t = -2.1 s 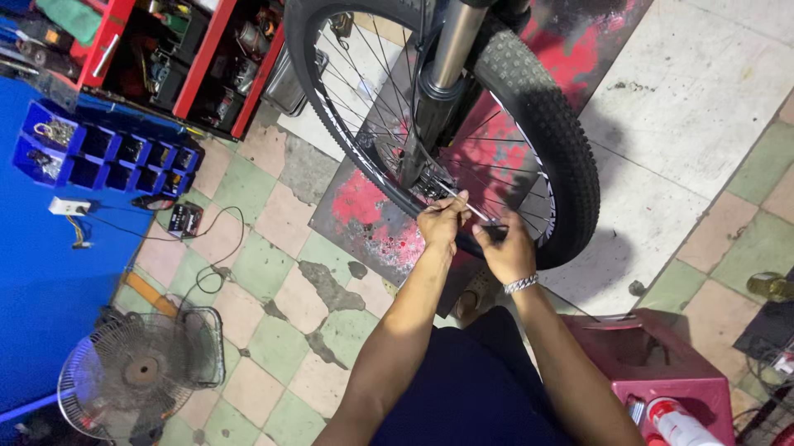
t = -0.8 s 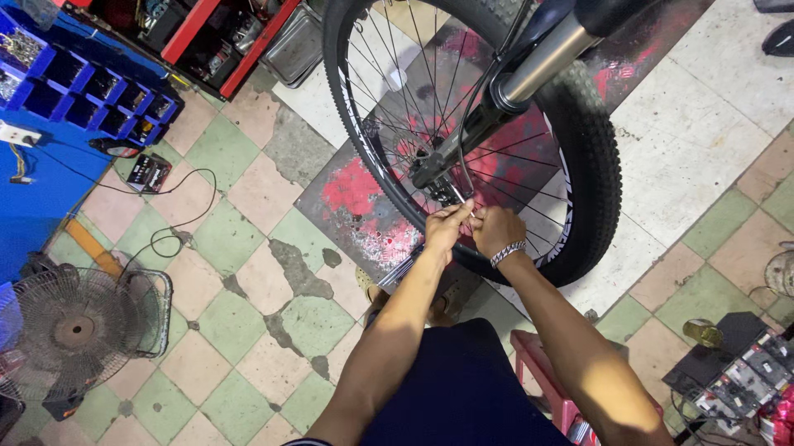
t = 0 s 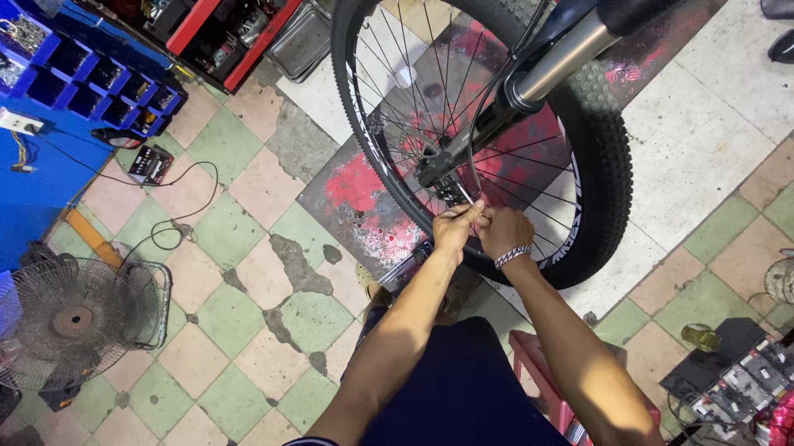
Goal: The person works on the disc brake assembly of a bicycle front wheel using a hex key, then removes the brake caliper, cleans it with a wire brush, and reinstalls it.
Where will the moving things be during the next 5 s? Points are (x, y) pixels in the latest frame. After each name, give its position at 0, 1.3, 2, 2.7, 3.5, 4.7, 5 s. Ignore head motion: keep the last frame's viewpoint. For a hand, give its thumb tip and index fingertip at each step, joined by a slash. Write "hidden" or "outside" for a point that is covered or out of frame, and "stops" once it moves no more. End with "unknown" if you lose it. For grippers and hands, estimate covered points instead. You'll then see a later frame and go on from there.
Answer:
right hand: (475, 218)/(481, 221) (513, 214)/(489, 234) (500, 225)/(494, 240) (505, 207)/(494, 221) (512, 212)/(493, 230) stops

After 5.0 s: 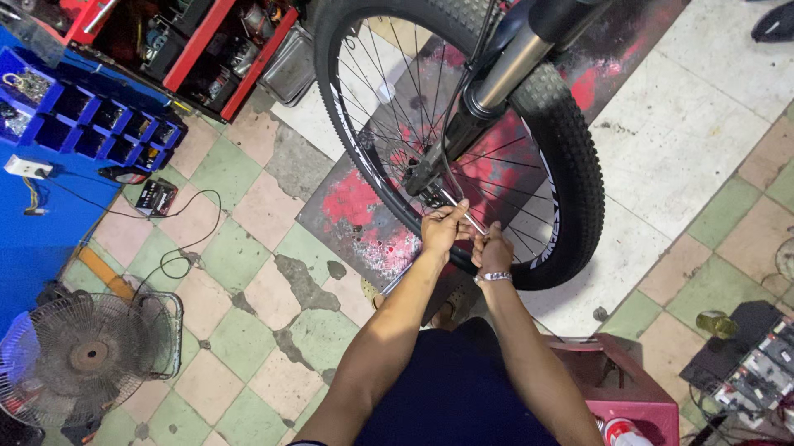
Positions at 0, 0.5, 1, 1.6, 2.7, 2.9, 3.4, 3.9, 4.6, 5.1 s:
silver L-shaped hex key: (462, 212) (465, 226) (434, 223) (435, 223) (435, 218) (436, 219) (439, 214) (444, 216) (443, 221) (449, 219)
left hand: (466, 199)/(467, 213) (470, 218)/(468, 227) (422, 231)/(425, 235) (424, 230)/(422, 229) (424, 226)/(421, 224) (424, 227)/(423, 225) (422, 225)/(421, 222) (432, 224)/(429, 222) (432, 232)/(430, 231) (441, 223)/(448, 227)
right hand: (499, 218)/(482, 234) (498, 230)/(486, 243) (451, 203)/(448, 211) (453, 201)/(449, 212) (451, 201)/(451, 211) (451, 198)/(449, 210) (457, 202)/(467, 191) (457, 202)/(457, 195) (456, 205)/(461, 196) (460, 205)/(466, 193)

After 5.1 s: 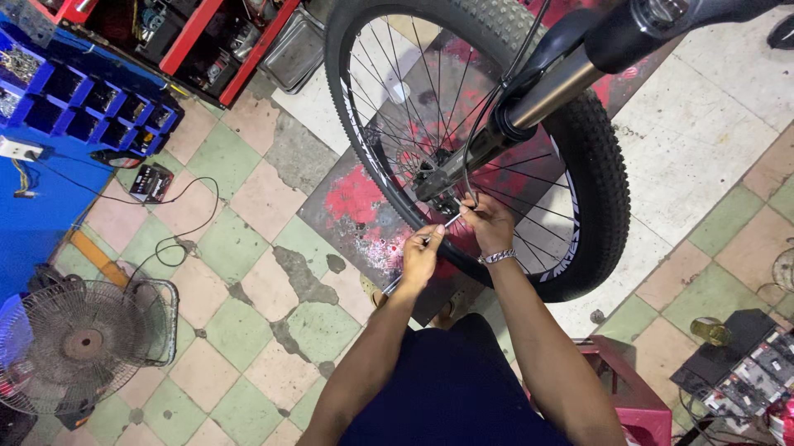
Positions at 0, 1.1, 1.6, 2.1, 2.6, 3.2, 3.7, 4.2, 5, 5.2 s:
silver L-shaped hex key: (450, 222) (448, 220) (447, 224) (449, 240) (371, 283) (229, 231) (223, 68) outside outside outside
bicycle front wheel with fork: (475, 142) (475, 142) (475, 142) (475, 142) (465, 158) (361, 127) stops
left hand: (443, 226)/(449, 230) (438, 223)/(445, 231) (438, 230)/(424, 246) (446, 241)/(438, 251) (361, 291)/(351, 307) (216, 240)/(220, 254) (219, 63)/(219, 83) outside outside outside
right hand: (462, 207)/(468, 195) (462, 210)/(463, 204) (462, 209)/(459, 207) (461, 207)/(458, 204) (457, 309)/(471, 295) (68, 212)/(77, 189) outside outside outside outside

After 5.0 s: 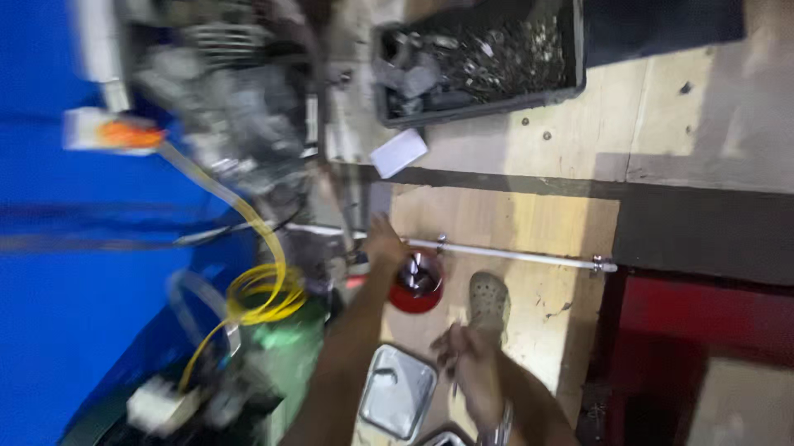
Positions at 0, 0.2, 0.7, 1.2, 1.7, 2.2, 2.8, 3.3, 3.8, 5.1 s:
silver L-shaped hex key: (455, 378) (455, 337) outside outside outside outside outside outside outside outside
small white rectangular box: (398, 152) (412, 173) (469, 411) outside outside outside outside outside stops
left hand: (413, 235)/(375, 202) (414, 196)/(389, 149) (462, 435)/(440, 391) outside outside outside outside outside outside outside
right hand: (453, 325)/(438, 340) (459, 346)/(448, 365) outside outside outside outside outside outside outside outside

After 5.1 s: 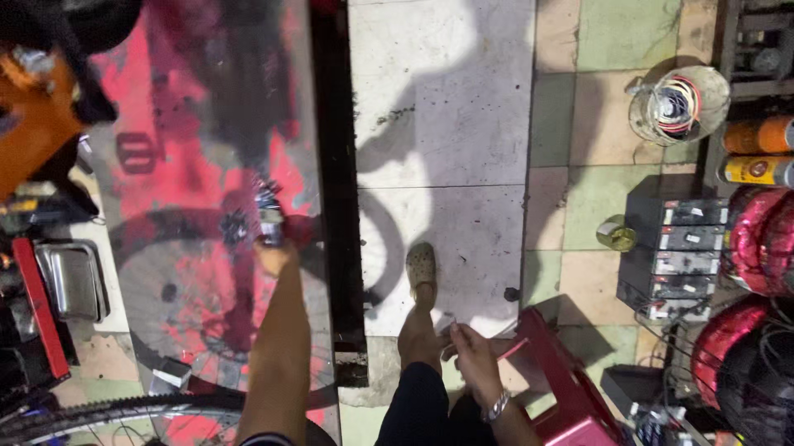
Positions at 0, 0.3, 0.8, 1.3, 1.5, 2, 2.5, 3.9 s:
silver L-shaped hex key: (452, 327) (527, 227) outside outside (583, 52) (407, 240) hidden hidden
hex key set in blue holder: (268, 213) (216, 232) (216, 232) (216, 232) (216, 232) (216, 232) (216, 232) hidden
dark rectangular block: hidden hidden hidden outside (511, 74) (410, 296) (323, 411) (274, 416)
bicycle front wheel with fork: (161, 424) (161, 424) (161, 424) (161, 424) (161, 424) (161, 424) (161, 424) (103, 367)
left hand: (287, 224)/(249, 229) (374, 174)/(359, 168) outside (630, 12)/(599, 38) (532, 112)/(508, 126) (446, 298)/(410, 299) (348, 382)/(321, 394) outside
right hand: (454, 325)/(442, 334) (526, 220)/(511, 231) outside outside/(626, 16) (572, 60)/(590, 68) (405, 268)/(417, 254) (321, 356)/(334, 340) (338, 388)/(347, 368)

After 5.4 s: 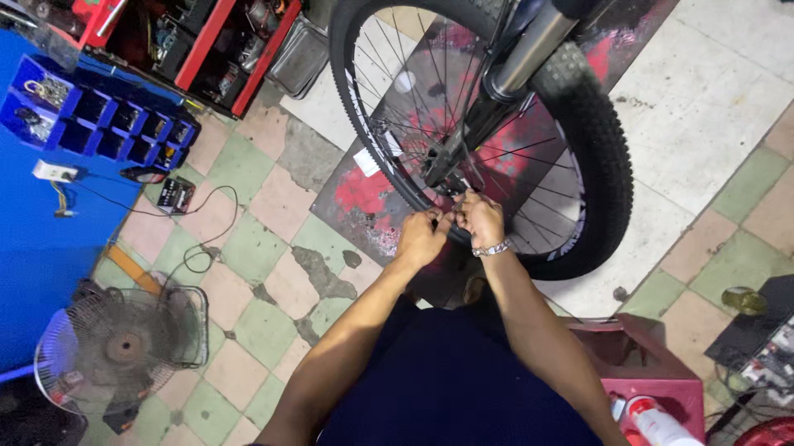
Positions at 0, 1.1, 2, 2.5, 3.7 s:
silver L-shaped hex key: (465, 190) (470, 219) (465, 237) (473, 222) (468, 220)
left hand: (448, 218)/(439, 227) (473, 236)/(458, 243) (454, 244)/(450, 241) (482, 234)/(470, 252) (480, 241)/(465, 244)
right hand: (467, 182)/(455, 194) (474, 203)/(469, 204) (472, 199)/(464, 210) (467, 203)/(463, 204) (470, 202)/(463, 199)

